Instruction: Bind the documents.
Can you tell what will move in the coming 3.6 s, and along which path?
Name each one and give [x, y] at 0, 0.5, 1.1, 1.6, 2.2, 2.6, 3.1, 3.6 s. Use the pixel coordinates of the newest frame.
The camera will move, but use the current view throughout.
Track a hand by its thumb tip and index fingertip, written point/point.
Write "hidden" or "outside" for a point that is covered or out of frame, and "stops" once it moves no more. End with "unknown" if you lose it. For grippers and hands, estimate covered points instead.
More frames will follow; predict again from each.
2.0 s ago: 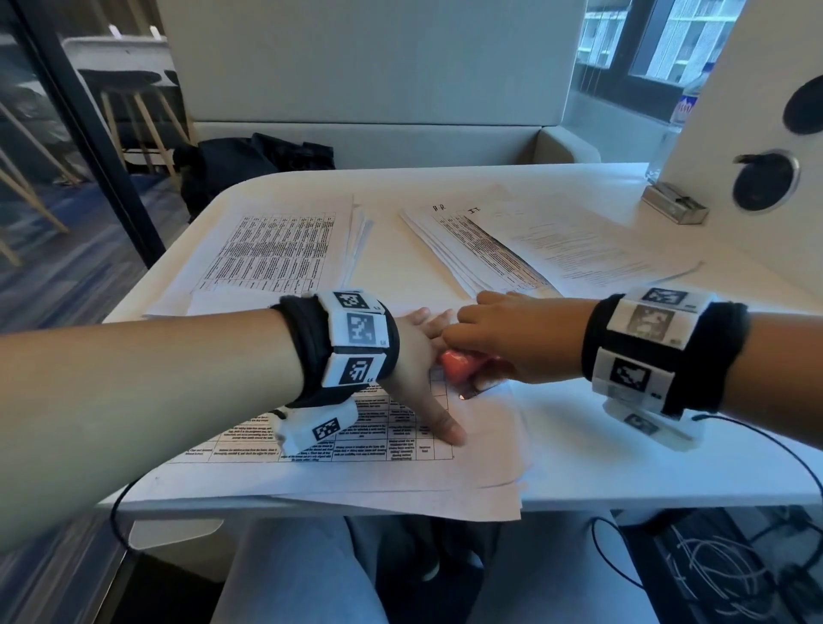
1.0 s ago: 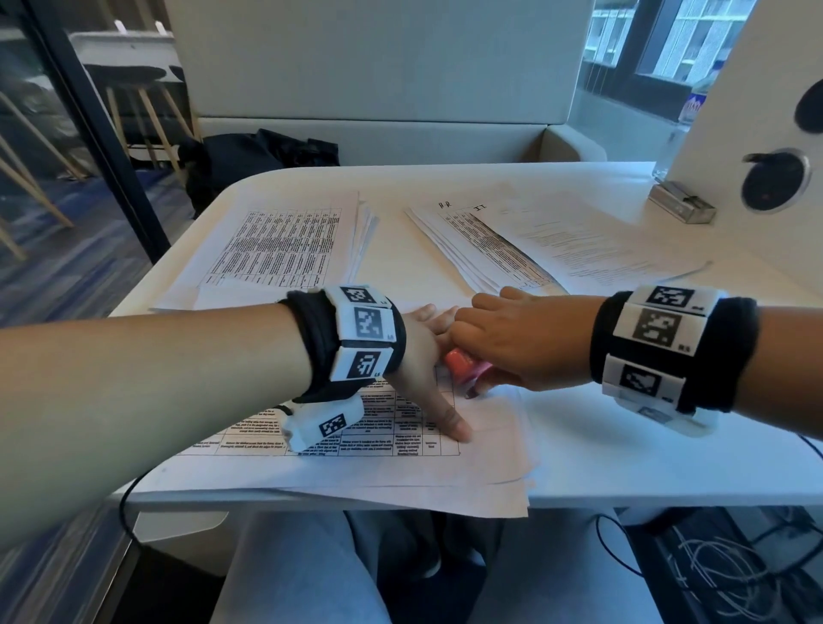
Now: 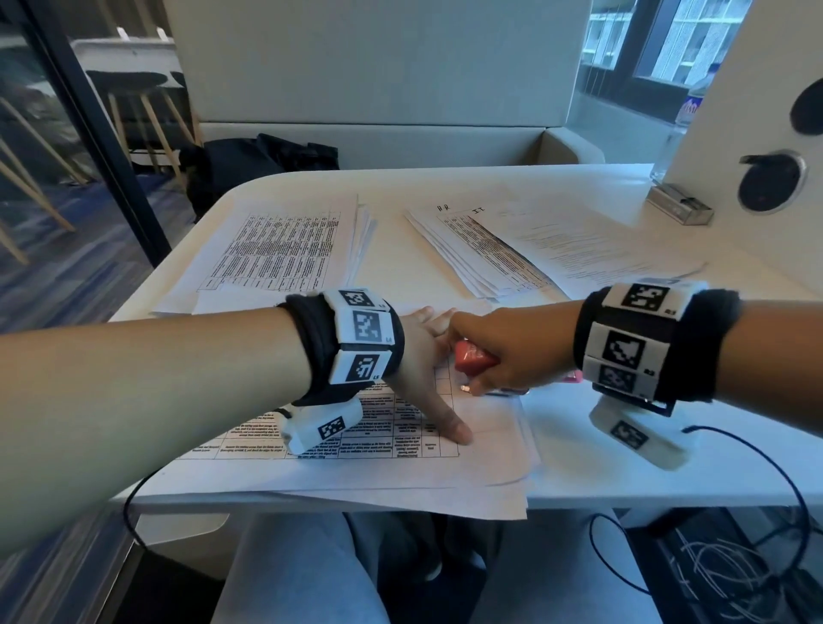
red stapler: [489, 363] [523, 366] [524, 347] [497, 359] stops
left hand: [472, 439]/[478, 337] [470, 438]/[476, 321] [460, 438]/[464, 315] [455, 402]/[453, 374] [455, 385]/[455, 386] [458, 388]/[459, 381] [459, 378]/[458, 384] [451, 416]/[438, 374]
right hand: [466, 388]/[457, 350] [463, 379]/[471, 358] [479, 366]/[493, 338] [476, 421]/[468, 356] [473, 421]/[460, 358] [473, 423]/[466, 367] [475, 422]/[475, 364] [453, 384]/[438, 367]

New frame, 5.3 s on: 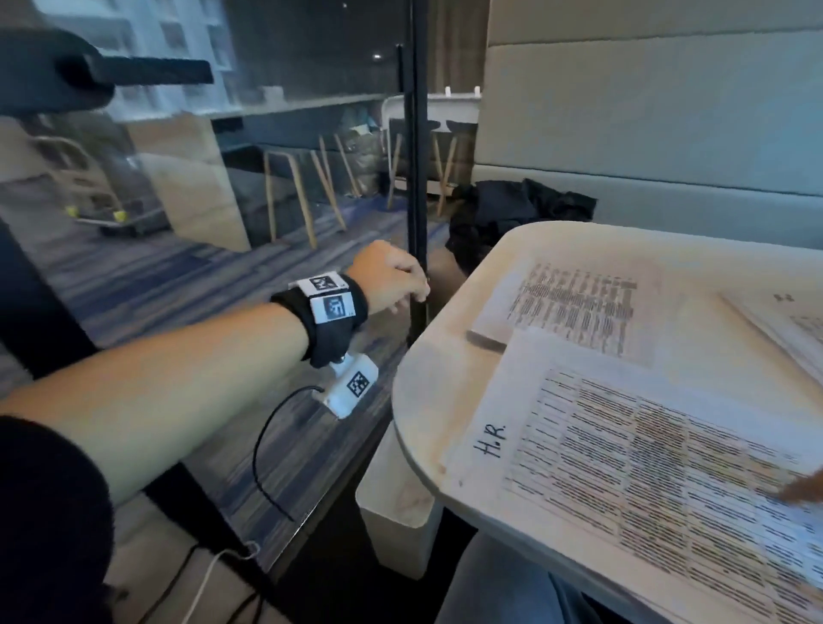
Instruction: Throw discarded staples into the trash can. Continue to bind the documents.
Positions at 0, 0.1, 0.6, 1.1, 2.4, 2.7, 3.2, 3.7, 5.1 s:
paper stack marked H.R.: [669, 470] [669, 470] [669, 470] [669, 470] [669, 470] [669, 470] [592, 507] [614, 527] [660, 541]

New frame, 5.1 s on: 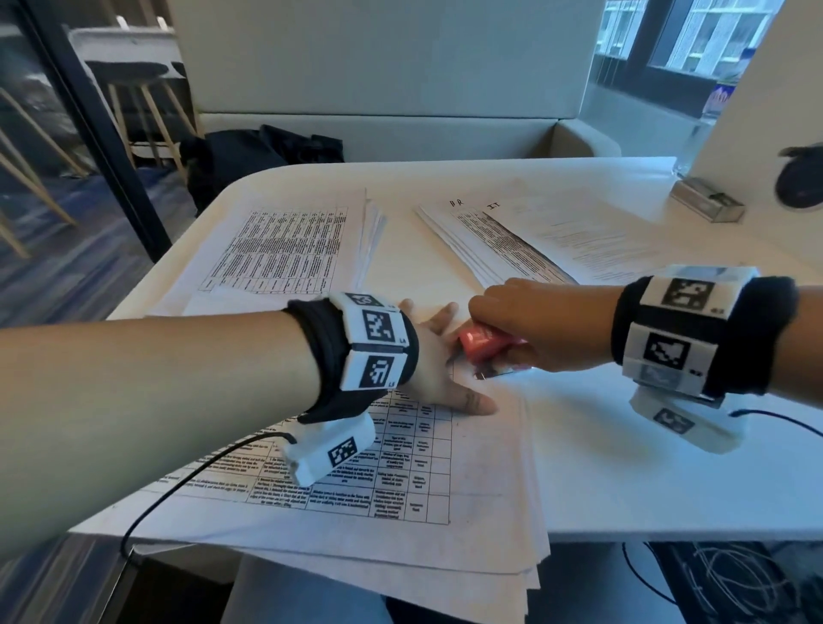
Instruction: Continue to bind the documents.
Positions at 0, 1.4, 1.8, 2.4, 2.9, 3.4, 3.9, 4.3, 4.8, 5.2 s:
red stapler: [489, 345] [476, 359] [471, 358] [534, 346] [555, 350] [525, 356] stops
left hand: [501, 404]/[490, 330] [498, 414]/[486, 355] unknown
right hand: [485, 361]/[488, 335] [473, 372]/[462, 337] [474, 362]/[446, 335] [485, 354]/[465, 326] [483, 359]/[492, 323] [489, 395]/[492, 332] [493, 400]/[479, 351] [492, 404]/[478, 351] [489, 403]/[483, 348] [489, 404]/[484, 353]

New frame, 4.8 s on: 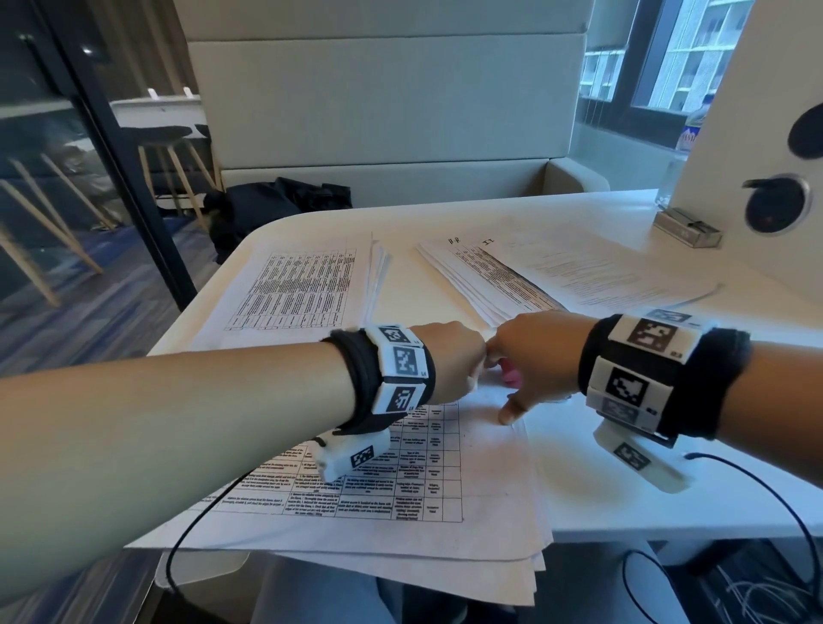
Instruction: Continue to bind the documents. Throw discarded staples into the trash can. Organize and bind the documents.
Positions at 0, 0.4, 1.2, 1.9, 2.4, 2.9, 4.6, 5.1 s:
left hand: [472, 371]/[468, 383] [471, 383]/[489, 379] [467, 365]/[466, 376] [401, 342]/[385, 346] unknown

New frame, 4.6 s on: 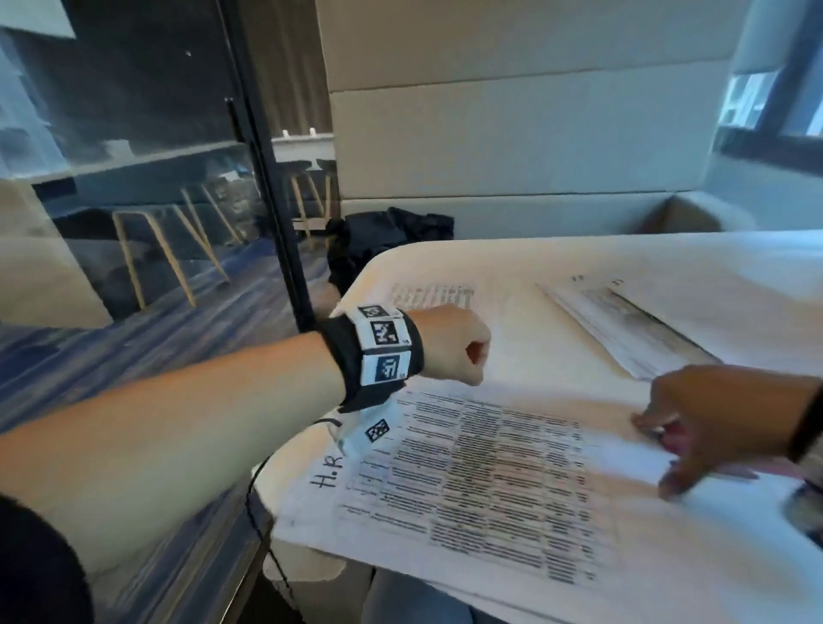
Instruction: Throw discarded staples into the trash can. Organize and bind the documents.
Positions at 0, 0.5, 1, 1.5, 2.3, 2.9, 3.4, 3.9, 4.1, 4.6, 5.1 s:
red stapler: [701, 448] [701, 448] [701, 448] [701, 448] [701, 448] [701, 448] [701, 448] [799, 456] outside outside outside
paper stack marked H.R.: [476, 482] [474, 481] [531, 312] [634, 224] [639, 261] [627, 275] [629, 276] [587, 313] [582, 315] [733, 342] [795, 358]

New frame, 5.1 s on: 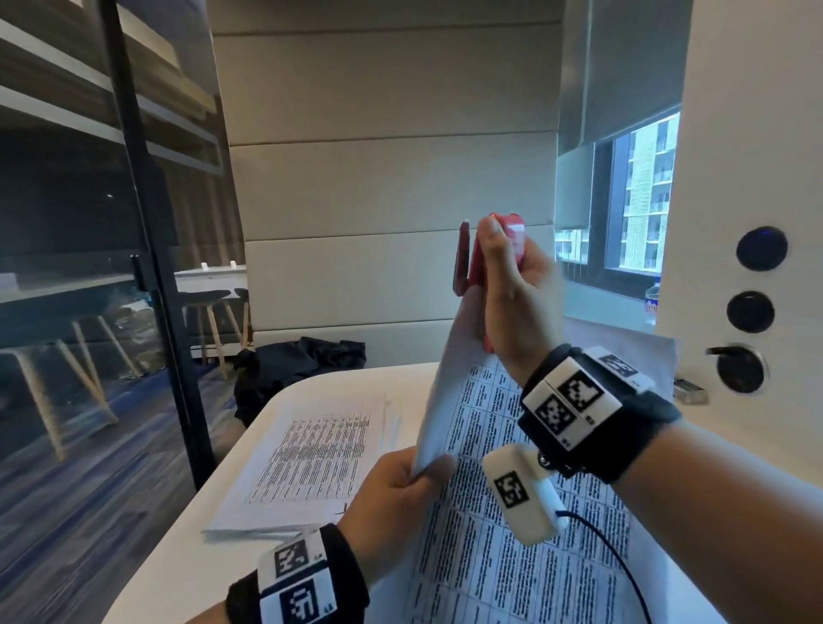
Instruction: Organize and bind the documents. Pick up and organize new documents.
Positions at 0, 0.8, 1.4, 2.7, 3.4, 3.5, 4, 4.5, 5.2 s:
red stapler: [495, 264] [514, 478] [485, 577] [519, 580] [519, 580] [519, 580] [519, 580] [514, 581] [590, 563]
paper stack marked H.R.: [534, 482] [340, 424] [321, 468] [327, 514] stops
paper stack marked I.T.: [626, 442] [626, 442] [626, 442] [639, 414] [613, 355] [598, 363] [525, 409] [349, 481] outside
left hand: [450, 458]/[436, 500] [289, 401]/[278, 415] [306, 475]/[306, 449] [556, 443]/[549, 432] [484, 384]/[486, 362] [478, 388]/[480, 365] [408, 361]/[405, 360] [366, 330]/[364, 333] [462, 557]/[488, 502]
right hand: [490, 217]/[468, 265] [482, 479]/[490, 459] [501, 608]/[470, 580] [619, 545]/[579, 503] [611, 434]/[618, 430] [596, 419]/[582, 429] [554, 419]/[552, 406] [520, 586]/[497, 558] [593, 568]/[584, 548]

